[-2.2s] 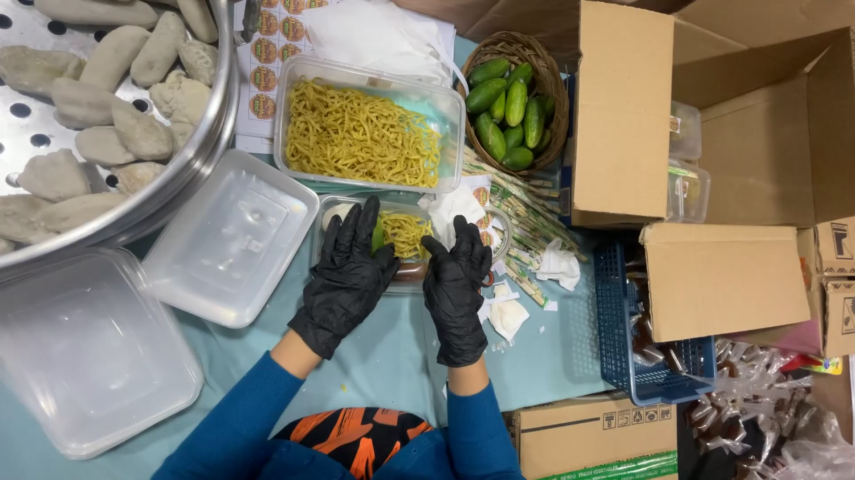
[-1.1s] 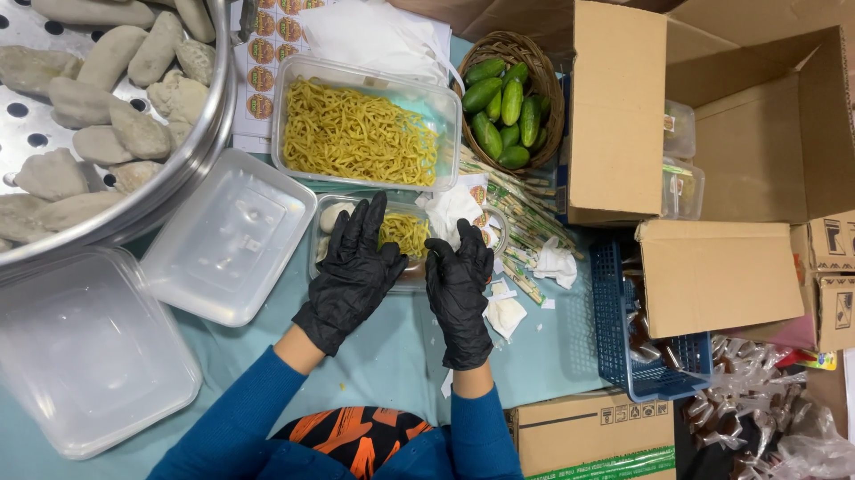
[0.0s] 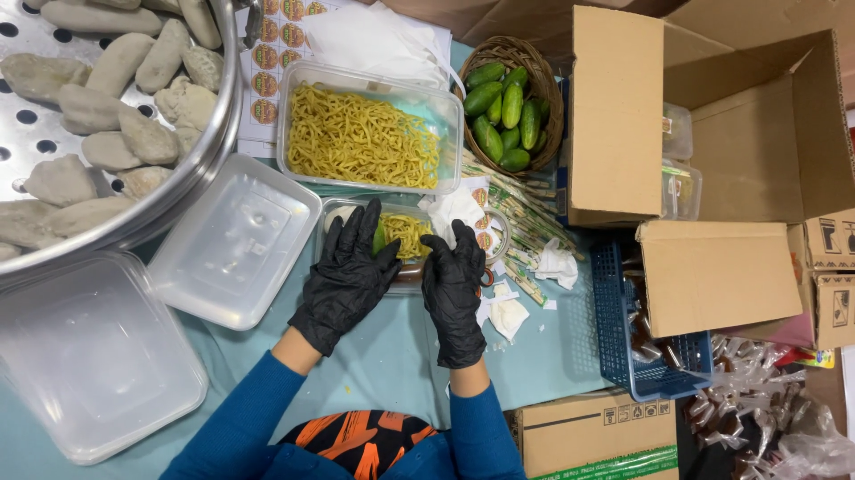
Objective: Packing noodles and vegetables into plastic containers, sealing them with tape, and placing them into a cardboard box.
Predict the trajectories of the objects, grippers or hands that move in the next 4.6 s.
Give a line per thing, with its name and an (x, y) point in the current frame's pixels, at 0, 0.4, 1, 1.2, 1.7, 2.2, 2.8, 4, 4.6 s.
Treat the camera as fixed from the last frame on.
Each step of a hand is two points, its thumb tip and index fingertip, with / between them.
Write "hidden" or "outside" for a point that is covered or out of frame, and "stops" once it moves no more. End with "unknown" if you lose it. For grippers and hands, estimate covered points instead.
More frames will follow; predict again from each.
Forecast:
right hand: (428, 261)/(425, 237) (427, 262)/(418, 245) (432, 255)/(428, 219) (432, 254)/(429, 218) (427, 251)/(428, 219) (429, 248)/(433, 218) (427, 252)/(432, 222) (429, 251)/(429, 223) (429, 235)/(428, 213)

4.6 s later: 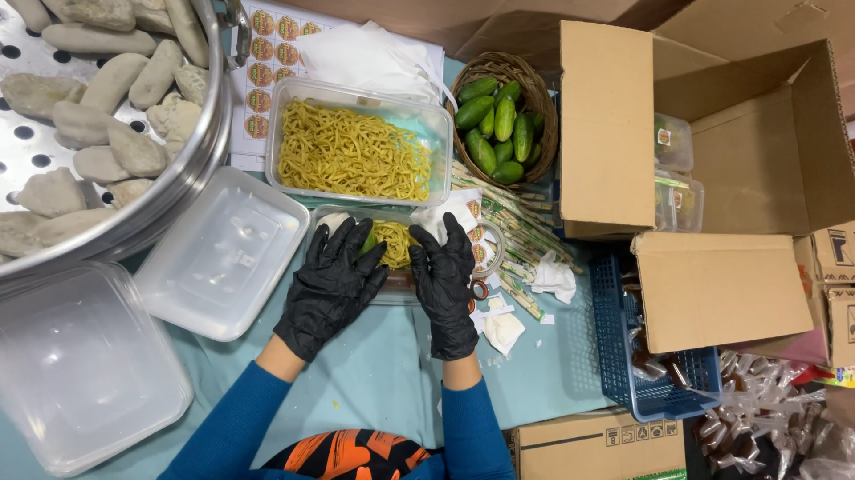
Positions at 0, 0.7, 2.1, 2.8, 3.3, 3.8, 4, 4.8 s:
left hand: (383, 275)/(391, 240) (384, 271)/(375, 222) (382, 252)/(387, 210) (390, 246)/(388, 197) (396, 243)/(392, 192) (376, 207)/(371, 153) (324, 136)/(331, 89) (364, 182)/(353, 142)
right hand: (417, 247)/(417, 225) (379, 226)/(386, 222) (424, 247)/(410, 228) (427, 257)/(406, 226) (430, 256)/(422, 243) (442, 262)/(426, 244) (442, 272)/(424, 246) (436, 266)/(421, 247)

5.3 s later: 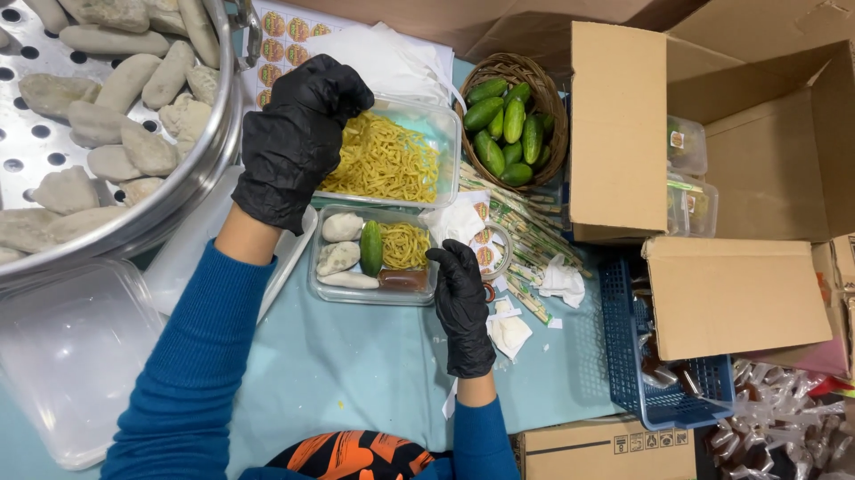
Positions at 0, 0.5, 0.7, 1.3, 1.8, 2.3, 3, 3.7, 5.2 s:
handful of yellow noodles: (350, 123) (362, 122) (364, 122) (360, 123) (380, 144) (384, 149) (391, 155) (393, 159) (389, 153)
left hand: (335, 101)/(367, 97) (379, 114)/(389, 75) (380, 113)/(390, 75) (378, 99)/(374, 62) (397, 106)/(397, 76) (403, 113)/(401, 82) (408, 113)/(406, 84) (412, 114)/(411, 91) (400, 108)/(397, 85)
right hand: (447, 269)/(432, 252) (445, 268)/(431, 253) (445, 268)/(431, 253) (454, 262)/(449, 240) (426, 226)/(435, 197) (398, 210)/(403, 191) (380, 216)/(396, 197) (376, 198)/(394, 182) (389, 202)/(388, 195)

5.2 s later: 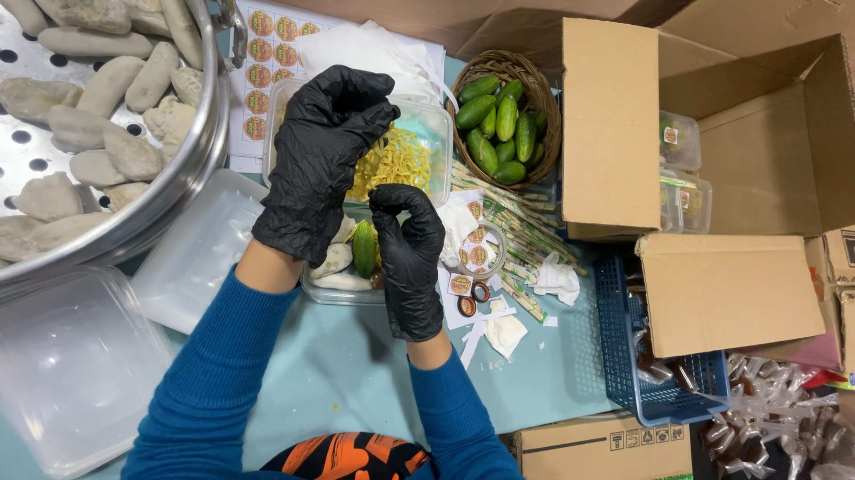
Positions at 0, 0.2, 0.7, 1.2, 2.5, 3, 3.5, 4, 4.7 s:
handful of yellow noodles: (378, 155) (377, 154) (377, 154) (379, 153) (414, 248) (409, 253) (395, 245) (385, 235) (384, 243)
left hand: (388, 109)/(385, 85) (386, 106)/(383, 83) (389, 108)/(389, 84) (395, 110)/(392, 86) (445, 222)/(446, 208) (416, 240)/(425, 221) (356, 252)/(353, 197) (348, 234)/(335, 179) (377, 201)/(355, 154)
right hand: (380, 204)/(378, 196) (381, 213)/(379, 210) (334, 359)/(327, 338) (327, 345)/(347, 347) (357, 347)/(346, 342) (367, 345)/(342, 319) (434, 265)/(420, 247) (373, 228)/(387, 214) (381, 228)/(384, 217)

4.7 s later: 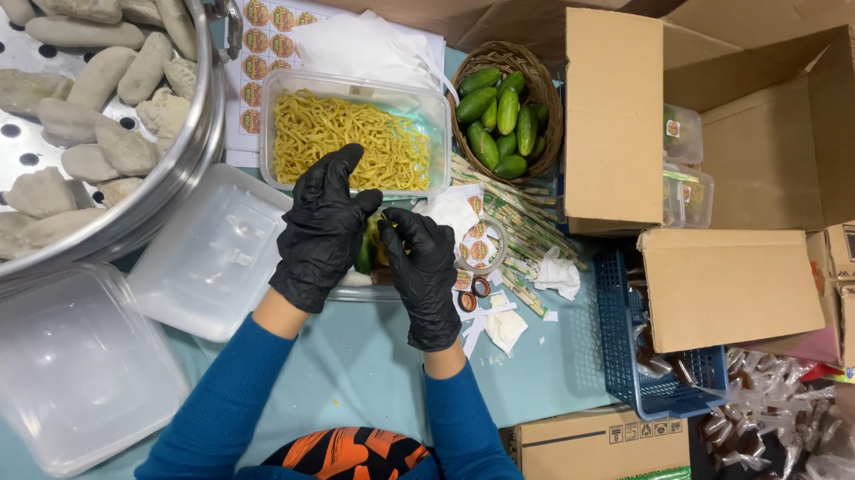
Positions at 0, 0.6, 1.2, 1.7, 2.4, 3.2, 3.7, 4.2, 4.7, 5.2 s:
left hand: (377, 194)/(355, 147) (362, 149)/(334, 108) (312, 215)/(328, 174) (318, 228)/(325, 193) (322, 229)/(328, 198) (361, 260)/(373, 224) (388, 271)/(388, 229) (382, 261)/(382, 228) (394, 254)/(388, 227) (391, 268)/(394, 238)
right hand: (382, 222)/(385, 211) (411, 238)/(408, 232) (410, 242)/(409, 227) (348, 250)/(348, 220) (345, 229)/(360, 230) (427, 255)/(412, 235) (434, 266)/(427, 235) (419, 257)/(418, 225) (439, 253)/(424, 228) (425, 271)/(406, 250)

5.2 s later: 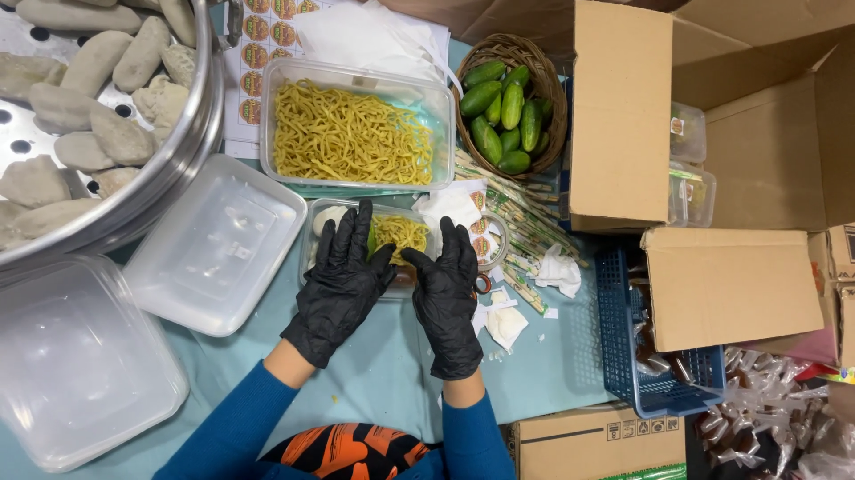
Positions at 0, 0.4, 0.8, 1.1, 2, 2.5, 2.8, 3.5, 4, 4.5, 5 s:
left hand: (392, 264)/(395, 234) (399, 269)/(392, 251) (390, 265)/(388, 245) (385, 269)/(373, 271) (416, 279)/(387, 224) (418, 270)/(389, 208) (407, 275)/(400, 227) (407, 260)/(376, 202) (398, 267)/(380, 214) (354, 272)/(345, 228) (349, 293)/(345, 263)
right hand: (426, 267)/(407, 246) (426, 269)/(412, 254) (416, 267)/(399, 251) (443, 276)/(418, 252) (421, 271)/(416, 247) (429, 254)/(427, 223) (424, 260)/(423, 227) (415, 259)/(410, 233) (429, 264)/(425, 239) (447, 244)/(443, 224) (408, 159)/(411, 128)

